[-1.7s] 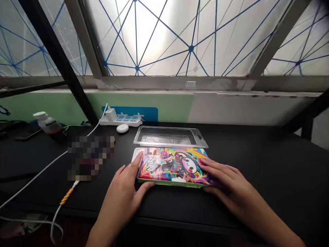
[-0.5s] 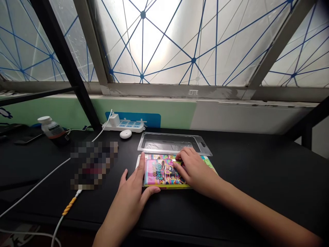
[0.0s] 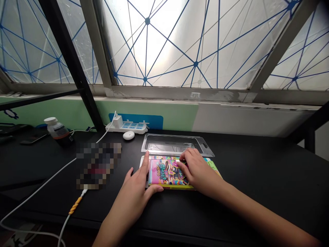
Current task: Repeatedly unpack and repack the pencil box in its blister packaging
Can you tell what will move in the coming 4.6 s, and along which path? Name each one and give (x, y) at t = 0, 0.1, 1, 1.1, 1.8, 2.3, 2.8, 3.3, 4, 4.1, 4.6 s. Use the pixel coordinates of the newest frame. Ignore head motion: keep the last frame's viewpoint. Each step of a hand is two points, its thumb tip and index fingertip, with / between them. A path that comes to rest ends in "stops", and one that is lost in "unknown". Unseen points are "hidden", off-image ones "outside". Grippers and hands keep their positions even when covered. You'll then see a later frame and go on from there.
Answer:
colorful cartoon pencil box: (178, 173) (180, 173) (180, 174) (182, 173) (180, 132) (174, 146) (180, 146) (176, 143) (176, 143) (176, 143) (174, 146)
printed cardboard backing card: (143, 163) (143, 163) (143, 163) (143, 163) (143, 163) (143, 163) (182, 177) (186, 182) (206, 198) (206, 200) (219, 155)
left hand: (158, 182)/(149, 151) (157, 180)/(147, 151) (149, 175)/(148, 161) (143, 172)/(147, 160) (168, 139)/(161, 122) (158, 148)/(153, 139) (189, 148)/(180, 135) (183, 143)/(176, 135) (179, 142)/(176, 135) (179, 143)/(176, 135) (177, 142)/(177, 139)
right hand: (180, 161)/(182, 163) (182, 157)/(183, 159) (223, 190)/(212, 171) (222, 182)/(214, 173) (207, 143)/(207, 128) (199, 149)/(193, 139) (190, 196)/(178, 166) (188, 167)/(191, 165) (193, 176)/(199, 172) (190, 177)/(198, 176) (205, 142)/(211, 146)

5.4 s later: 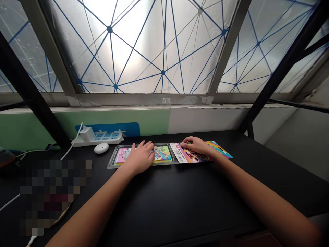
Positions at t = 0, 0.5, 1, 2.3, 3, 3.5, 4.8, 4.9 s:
colorful cartoon pencil box: (153, 154) (152, 154) (153, 154) (129, 157) (139, 159) hidden (155, 152) (155, 151)
clear plastic blister shell: (153, 156) (151, 156) (152, 155) (125, 159) (136, 161) (123, 171) (155, 153) (156, 153)
printed cardboard backing card: (200, 152) (203, 151) (204, 151) (181, 154) (179, 154) (158, 157) (157, 164) (161, 163)
left hand: (154, 152)/(154, 151) (153, 152)/(154, 150) (153, 152)/(153, 150) (154, 140)/(154, 139) (119, 129)/(130, 134) (137, 136)/(139, 141) (154, 157)/(148, 143) (154, 158)/(149, 144)
right hand: (181, 144)/(182, 145) (181, 142)/(184, 143) (183, 142)/(185, 142) (151, 145)/(152, 147) (152, 159)/(153, 140) (138, 156)/(140, 145) (160, 159)/(164, 158) (161, 154)/(163, 148)

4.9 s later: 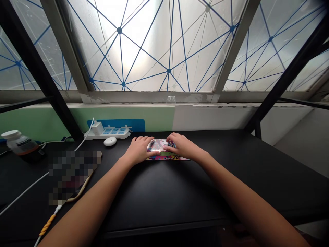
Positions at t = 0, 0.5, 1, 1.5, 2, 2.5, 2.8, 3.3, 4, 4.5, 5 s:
colorful cartoon pencil box: (159, 146) (162, 142) (163, 145) hidden hidden hidden hidden (153, 145) (159, 145) (157, 144) (157, 145)
clear plastic blister shell: (160, 148) (162, 142) (160, 143) hidden hidden hidden (126, 144) (149, 145) (159, 144) stops
printed cardboard backing card: (164, 157) (164, 151) (163, 139) (162, 146) (168, 145) (179, 145) (183, 146) (207, 146) (164, 167) stops
left hand: (158, 151)/(154, 139) (162, 151)/(159, 133) (162, 149)/(163, 134) (165, 155)/(161, 146) (160, 154)/(154, 137) (158, 146)/(154, 136) (156, 147)/(154, 139) (148, 145)/(147, 138) (155, 145)/(154, 138) (151, 145)/(150, 139) (151, 145)/(150, 139)
right hand: (165, 148)/(166, 143) (165, 145)/(168, 132) (168, 148)/(167, 142) (162, 159)/(158, 146) (170, 154)/(166, 145) (156, 164)/(151, 146) (164, 155)/(157, 144) (196, 146)/(180, 140) (135, 187)/(132, 167) (141, 180)/(135, 168) (139, 179)/(133, 167)

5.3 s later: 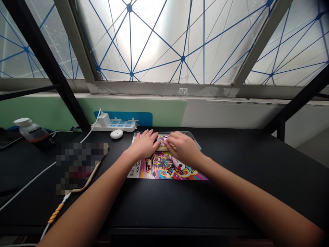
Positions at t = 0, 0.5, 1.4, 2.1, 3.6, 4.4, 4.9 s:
colorful cartoon pencil box: (163, 141) (166, 142) (167, 167) (174, 171) (167, 166) (165, 168) (172, 169)
left hand: (160, 141)/(158, 134) (161, 141)/(159, 134) (145, 178)/(152, 166) (148, 185)/(141, 147) (147, 170)/(141, 152) (133, 160)/(143, 154) (145, 171)/(140, 152)
right hand: (165, 144)/(166, 147) (173, 144)/(175, 136) (198, 177)/(186, 171) (197, 149)/(196, 149) (174, 163)/(174, 156) (175, 173)/(174, 166) (208, 188)/(202, 156)

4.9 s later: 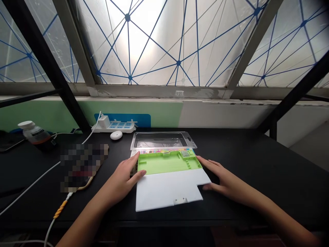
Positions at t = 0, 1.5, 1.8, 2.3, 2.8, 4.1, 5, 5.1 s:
colorful cartoon pencil box: (169, 168) (162, 142) (166, 142) (158, 140) (158, 139) (158, 149) (167, 153) (166, 154)
clear plastic blister shell: (163, 140) (163, 140) (163, 140) (160, 139) (160, 139) (160, 148) (168, 151) (170, 150)
printed cardboard backing card: (159, 151) (159, 151) (167, 163) (174, 170) (172, 178) (212, 154) (205, 158) (203, 158)
left hand: (143, 170)/(139, 152) (150, 143)/(143, 133) (163, 141)/(157, 128) (155, 142)/(149, 133) (154, 141)/(152, 134) (157, 145)/(156, 138) (174, 148)/(173, 142) (169, 140)/(171, 140)
right hand: (202, 185)/(197, 156) (180, 148)/(177, 139) (166, 181)/(158, 164) (172, 171)/(171, 169) (172, 160)/(179, 161) (195, 142)/(197, 145) (186, 144)/(188, 147) (187, 144)/(189, 147)

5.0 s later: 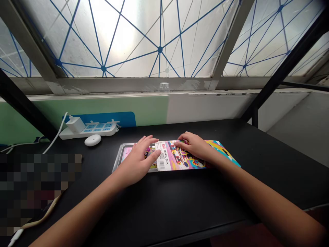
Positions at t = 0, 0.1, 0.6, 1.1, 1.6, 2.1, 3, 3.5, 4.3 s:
colorful cartoon pencil box: (152, 156) (150, 159) (150, 157) hidden hidden hidden (150, 145) (154, 145) (154, 142)
clear plastic blister shell: (149, 158) (149, 159) (150, 158) (121, 169) hidden hidden (151, 146) (155, 146) (154, 141)
printed cardboard backing card: (195, 155) (193, 156) (192, 153) (161, 152) (159, 150) (159, 149) (153, 157) (158, 156) (155, 129)
left hand: (160, 150)/(160, 142) (153, 141)/(156, 140) (124, 127)/(137, 131) (125, 128)/(128, 127) (128, 142)/(124, 124) (127, 135)/(128, 132) (144, 160)/(143, 139) (143, 156)/(144, 133) (144, 146)/(139, 126)
right hand: (174, 142)/(177, 144) (175, 142)/(178, 144) (179, 146)/(178, 136) (137, 149)/(137, 137) (167, 142)/(168, 138) (166, 142)/(169, 137) (160, 159)/(165, 159) (169, 152)/(166, 130) (166, 152)/(167, 131)

